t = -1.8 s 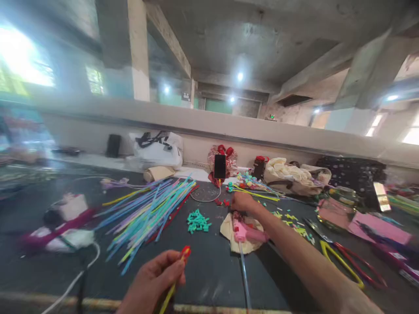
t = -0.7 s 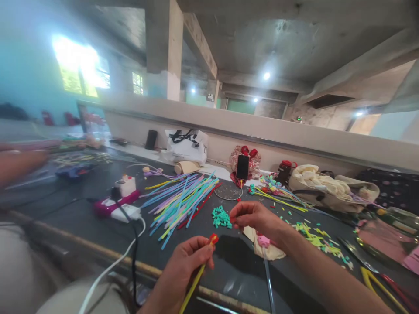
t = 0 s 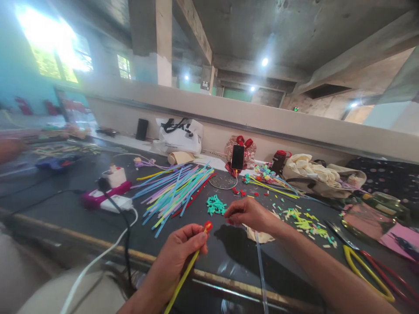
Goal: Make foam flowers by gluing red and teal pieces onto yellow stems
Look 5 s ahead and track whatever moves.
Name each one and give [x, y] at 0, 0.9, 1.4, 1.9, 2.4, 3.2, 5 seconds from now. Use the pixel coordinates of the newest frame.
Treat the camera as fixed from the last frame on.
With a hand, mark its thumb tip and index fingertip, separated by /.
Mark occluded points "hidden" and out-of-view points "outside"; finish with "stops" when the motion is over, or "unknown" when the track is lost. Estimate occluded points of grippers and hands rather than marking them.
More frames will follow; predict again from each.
yellow stem with red flower tip: [188, 270] [187, 271] [185, 263] [189, 269] [199, 254] [201, 255] [198, 259]
scissors with yellow and red handles: [349, 244] [349, 244] [349, 244] [349, 244] [349, 244] [349, 244] [299, 244]
small red foam piece: [227, 221] [227, 209] [214, 232] [222, 228] [230, 220] [225, 218] [220, 218]
left hand: [209, 235]/[205, 238] [208, 235]/[204, 239] [203, 227]/[201, 237] [214, 226]/[210, 237] [226, 210]/[221, 214] [224, 225]/[220, 227] [219, 220]/[214, 229]
right hand: [232, 221]/[226, 222] [236, 210]/[229, 212] [221, 234]/[213, 232] [229, 231]/[224, 231] [235, 223]/[235, 221] [227, 224]/[223, 221] [300, 285]/[283, 243]

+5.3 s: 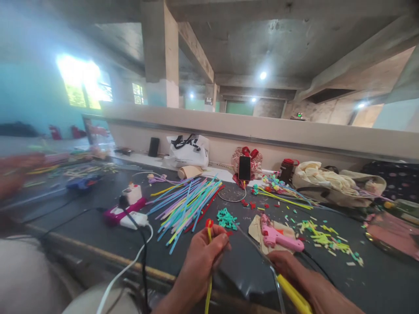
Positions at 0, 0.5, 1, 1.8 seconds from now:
scissors with yellow and red handles: [270, 266] [260, 273] [257, 264] [251, 262]
left hand: [228, 235]/[224, 237] [230, 238]/[227, 244] [224, 227]/[227, 236] [227, 235]/[225, 241]
right hand: outside/[267, 265] [265, 313]/[255, 282] [258, 293]/[254, 275] [251, 287]/[252, 277]

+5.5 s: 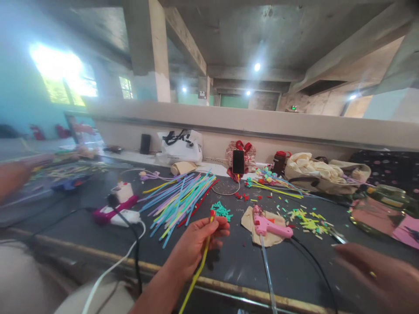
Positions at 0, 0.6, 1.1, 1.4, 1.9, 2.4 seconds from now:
yellow stem with red flower tip: [202, 263] [216, 247] [212, 259] [211, 256] [215, 256] [237, 250]
left hand: [220, 223]/[226, 223] [209, 221]/[217, 217] [213, 228]/[211, 228] [207, 225]/[206, 228] [218, 230]/[218, 234] [258, 214]/[254, 218]

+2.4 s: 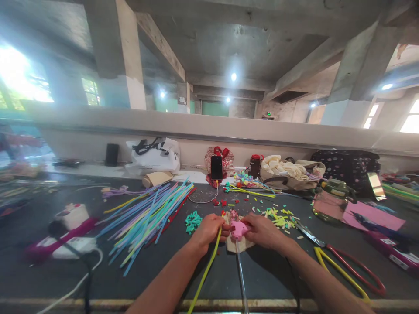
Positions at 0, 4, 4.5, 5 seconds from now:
yellow stem with red flower tip: [210, 262] [185, 280] [184, 280] [177, 280]
left hand: [231, 219]/[228, 225] [188, 251]/[189, 259] [188, 250]/[189, 259] [177, 245]/[178, 248]

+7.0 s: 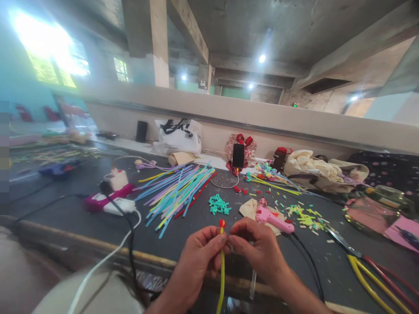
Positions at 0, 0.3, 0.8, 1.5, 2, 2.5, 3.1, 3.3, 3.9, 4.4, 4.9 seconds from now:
yellow stem with red flower tip: [223, 269] [223, 269] [224, 270] [224, 267] [220, 272] [218, 279] [218, 280] [218, 280] [219, 274] [213, 276] [208, 288]
small red foam piece: hidden hidden hidden [228, 241] [240, 232] [238, 240] [236, 244] [236, 244] [235, 237] [230, 239] [236, 254]
left hand: [226, 235]/[226, 248] [227, 236]/[226, 250] [230, 238]/[227, 249] [226, 235]/[228, 254] [232, 244]/[229, 259] [236, 248]/[230, 262] [235, 250]/[229, 263] [235, 250]/[229, 263] [233, 245]/[230, 257] [228, 246]/[226, 264] [233, 255]/[227, 277]
right hand: [232, 241]/[231, 242] [231, 240]/[233, 247] [232, 243]/[234, 248] [234, 244]/[231, 246] [244, 234]/[242, 238] [244, 242]/[240, 245] [241, 243]/[239, 247] [241, 243]/[240, 247] [248, 237]/[237, 233] [233, 262]/[228, 231] [233, 275]/[226, 255]

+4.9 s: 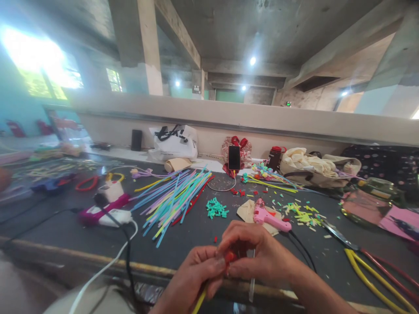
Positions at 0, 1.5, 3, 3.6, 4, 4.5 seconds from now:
yellow stem with red flower tip: [204, 294] [200, 282] [187, 274] [204, 269] stops
small red foam piece: [230, 256] [219, 242] [199, 221] [204, 224] [202, 224] [210, 231]
left hand: [227, 258]/[224, 281] [216, 246]/[219, 262] [200, 232]/[200, 239] [210, 234]/[208, 247] [209, 234]/[207, 247] [214, 241]/[213, 248]
right hand: [228, 278]/[220, 258] [250, 217]/[251, 222] [221, 233]/[218, 236] [215, 238]/[212, 236] [213, 238]/[212, 243] [215, 242]/[213, 248]

